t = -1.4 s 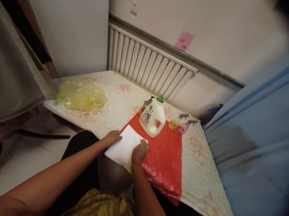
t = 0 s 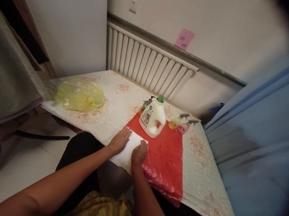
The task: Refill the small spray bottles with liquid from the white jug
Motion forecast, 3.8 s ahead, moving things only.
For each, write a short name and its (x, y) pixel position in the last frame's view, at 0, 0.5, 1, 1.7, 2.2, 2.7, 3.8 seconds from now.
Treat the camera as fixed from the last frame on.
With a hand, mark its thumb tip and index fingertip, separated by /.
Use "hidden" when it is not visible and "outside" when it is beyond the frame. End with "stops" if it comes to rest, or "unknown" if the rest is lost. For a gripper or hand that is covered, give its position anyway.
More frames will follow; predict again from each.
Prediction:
clear yellow spray bottle: (144, 108) (144, 108) (144, 108) (144, 108) (144, 108) hidden (133, 121)
grey trigger spray head with tube: (147, 103) (147, 103) (147, 103) (147, 103) (147, 103) hidden (130, 107)
left hand: (126, 139)/(131, 132) (131, 141)/(134, 132) (133, 143)/(136, 135) (134, 127)/(135, 127) (141, 112)/(140, 106) unknown

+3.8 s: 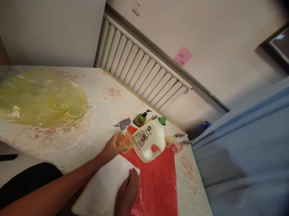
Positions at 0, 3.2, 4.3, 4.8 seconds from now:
clear yellow spray bottle: (124, 142) (125, 185) (131, 166) (133, 152)
grey trigger spray head with tube: (123, 124) (154, 160) (179, 175) (159, 173)
left hand: (127, 146)/(123, 132) (123, 180)/(138, 174) (129, 168)/(139, 154) (131, 159)/(134, 141)
right hand: (131, 179)/(130, 170) (149, 162)/(151, 156) (173, 173)/(176, 175) (161, 171)/(162, 168)

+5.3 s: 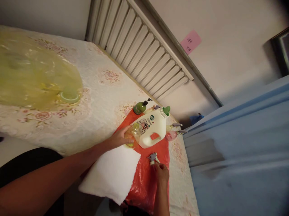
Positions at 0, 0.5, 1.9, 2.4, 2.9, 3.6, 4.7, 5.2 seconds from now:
clear yellow spray bottle: (132, 136) (132, 137) (135, 145) (135, 145) (135, 146) (135, 147) stops
left hand: (134, 141)/(135, 127) (133, 141)/(136, 127) (132, 146)/(139, 137) (132, 148)/(138, 139) (132, 150)/(138, 142) (132, 152)/(140, 142) (130, 153)/(139, 141) (130, 155)/(139, 142)
right hand: (158, 157)/(160, 156) (151, 159)/(151, 161) (137, 154)/(142, 143) (137, 154)/(140, 143) (136, 155)/(139, 145) (136, 156)/(139, 146) (151, 152)/(151, 148) (156, 140)/(160, 136)

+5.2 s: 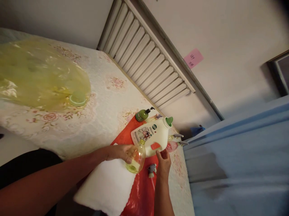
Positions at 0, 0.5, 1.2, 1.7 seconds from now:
right hand: (158, 150)/(162, 146) (157, 144)/(156, 146) stops

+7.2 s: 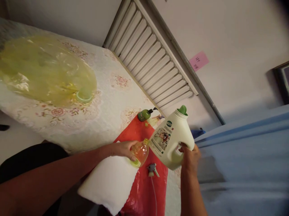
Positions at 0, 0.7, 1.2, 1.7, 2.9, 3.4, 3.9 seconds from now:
white detergent jug with green spout: (172, 139) (172, 177) (172, 184) (171, 182) (173, 179) stops
clear yellow spray bottle: (140, 154) (137, 145) stops
left hand: (136, 162)/(141, 149) (138, 151)/(139, 139) (136, 152)/(139, 138) (134, 152)/(139, 138) stops
right hand: (182, 142)/(182, 144) (183, 170)/(184, 173) (183, 177)/(182, 179) (180, 172)/(180, 174) (182, 168)/(181, 169) stops

